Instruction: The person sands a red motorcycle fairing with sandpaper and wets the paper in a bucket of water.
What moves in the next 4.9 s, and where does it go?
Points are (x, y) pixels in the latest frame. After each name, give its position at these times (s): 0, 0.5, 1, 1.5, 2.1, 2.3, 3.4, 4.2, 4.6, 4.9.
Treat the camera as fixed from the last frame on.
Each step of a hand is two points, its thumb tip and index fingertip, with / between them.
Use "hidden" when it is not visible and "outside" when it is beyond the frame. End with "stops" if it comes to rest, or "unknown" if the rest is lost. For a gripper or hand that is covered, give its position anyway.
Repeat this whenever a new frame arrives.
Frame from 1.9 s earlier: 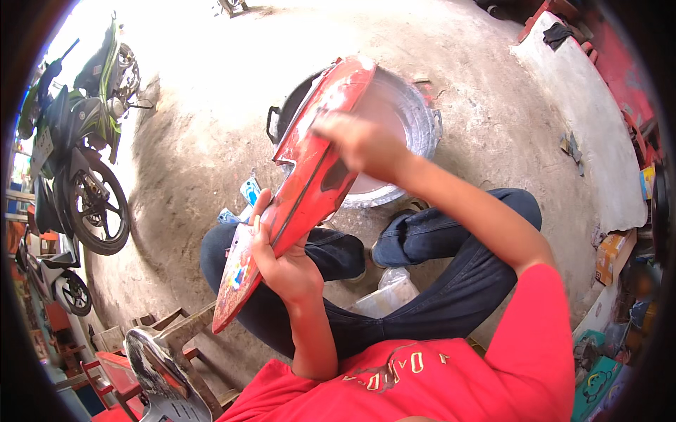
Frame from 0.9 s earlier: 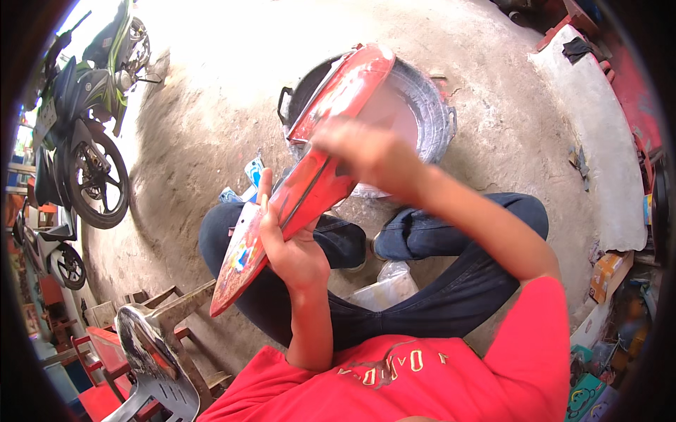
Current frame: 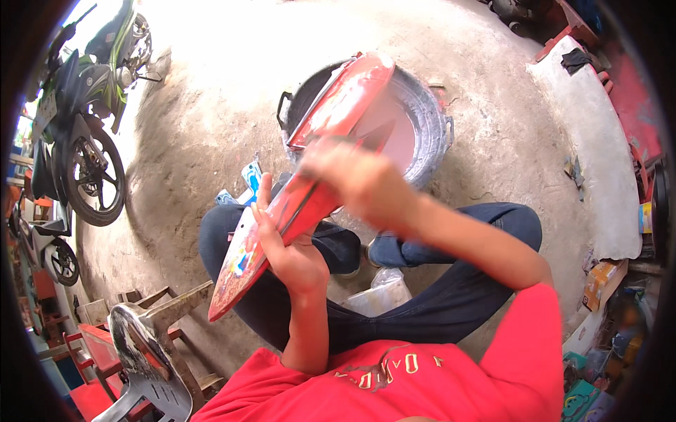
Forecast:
gray sandpaper sheet: (317, 160) (335, 114) (324, 125) (323, 129) (307, 179) (355, 102) (320, 143) (326, 127) (337, 107) (356, 97)
left hand: (251, 211)/(266, 176) (264, 213)/(271, 176) (273, 213)/(275, 175) (274, 211)/(275, 175) (265, 212)/(269, 177) (267, 210)/(273, 174) (271, 212)/(274, 176) (280, 211)/(284, 175) (285, 209)/(284, 174) (277, 210)/(280, 174)
right hand: (334, 180)/(317, 162) (347, 129)/(331, 114) (344, 139)/(325, 126) (346, 143)/(323, 127) (333, 181)/(306, 171) (361, 127)/(340, 110) (339, 165)/(315, 148) (343, 134)/(327, 123) (348, 129)/(333, 115) (355, 129)/(337, 116)

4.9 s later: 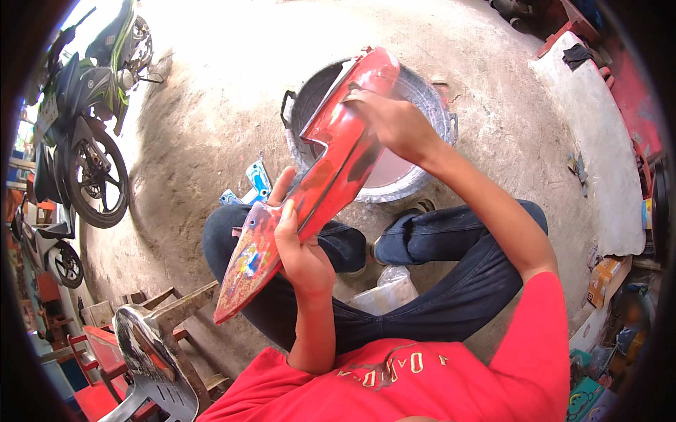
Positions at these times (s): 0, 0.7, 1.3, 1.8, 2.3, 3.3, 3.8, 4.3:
gray sandpaper sheet: (354, 96) (353, 105) (312, 163) (364, 94) (324, 141) (344, 118) (358, 97) (317, 173)
left hand: (279, 211)/(281, 175) (266, 212)/(271, 177) (265, 214)/(270, 179) (264, 212)/(270, 175) (261, 217)/(265, 181) (264, 214)/(271, 179) (264, 214)/(269, 177) (233, 222)/(269, 178)
right hand: (355, 128)/(336, 116) (357, 137)/(335, 123) (336, 167)/(314, 152) (360, 126)/(347, 107) (343, 167)/(316, 148) (362, 141)/(339, 121) (362, 127)/(344, 108) (335, 197)/(308, 178)

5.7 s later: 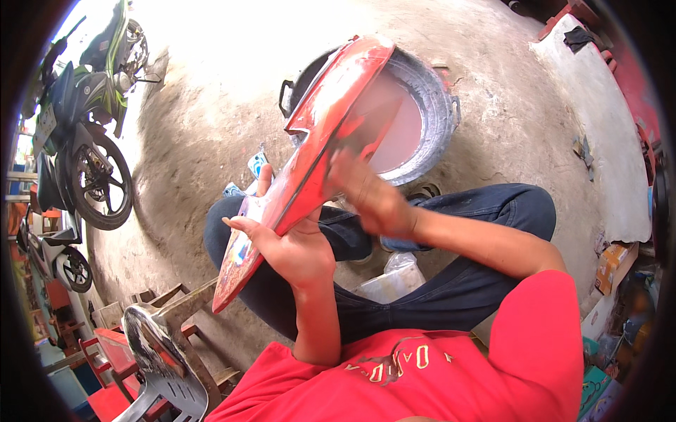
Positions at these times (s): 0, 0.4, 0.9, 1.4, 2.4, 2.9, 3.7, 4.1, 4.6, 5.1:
red motorcycle fairing: (308, 165) (312, 161) (312, 169) (311, 166) (315, 165) (310, 167) (308, 166) (309, 161) (317, 163) (326, 153)
gray sandpaper sheet: (343, 160) (303, 191) (339, 107) (334, 102) (351, 89) (328, 116) (314, 161) (318, 154) (365, 75) (431, 89)
left hand: (223, 223)/(264, 169) (221, 226)/(260, 171) (234, 215)/(274, 165) (242, 208)/(273, 166) (275, 201)/(280, 164) (275, 201)/(278, 164) (273, 204)/(276, 166) (273, 205)/(276, 166) (275, 199)/(278, 163) (272, 196)/(277, 159)
right hand: (355, 193)/(334, 171) (333, 194)/(301, 179) (351, 138)/(330, 121) (345, 129)/(329, 112) (359, 115)/(341, 101) (349, 140)/(327, 124) (339, 171)/(313, 159) (345, 154)/(318, 143) (367, 105)/(352, 92) (422, 78)/(418, 90)

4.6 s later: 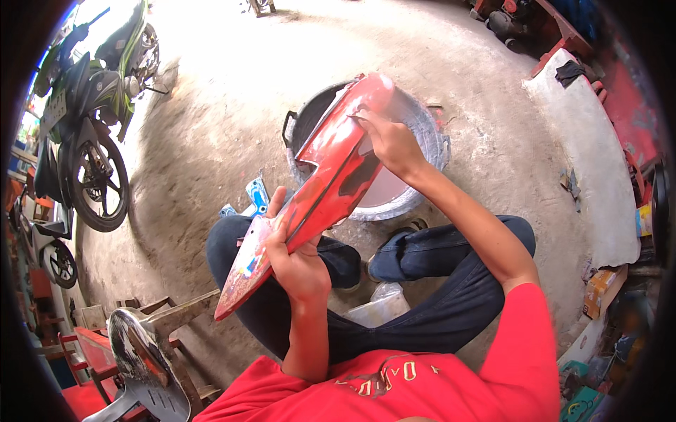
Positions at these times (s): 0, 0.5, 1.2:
gray sandpaper sheet: (361, 115) (421, 129) hidden
left hand: (274, 223)/(278, 190) (273, 220)/(278, 187) (261, 231)/(270, 194)
right hand: (361, 143)/(348, 130) (413, 118)/(409, 128) (370, 188)/(370, 182)

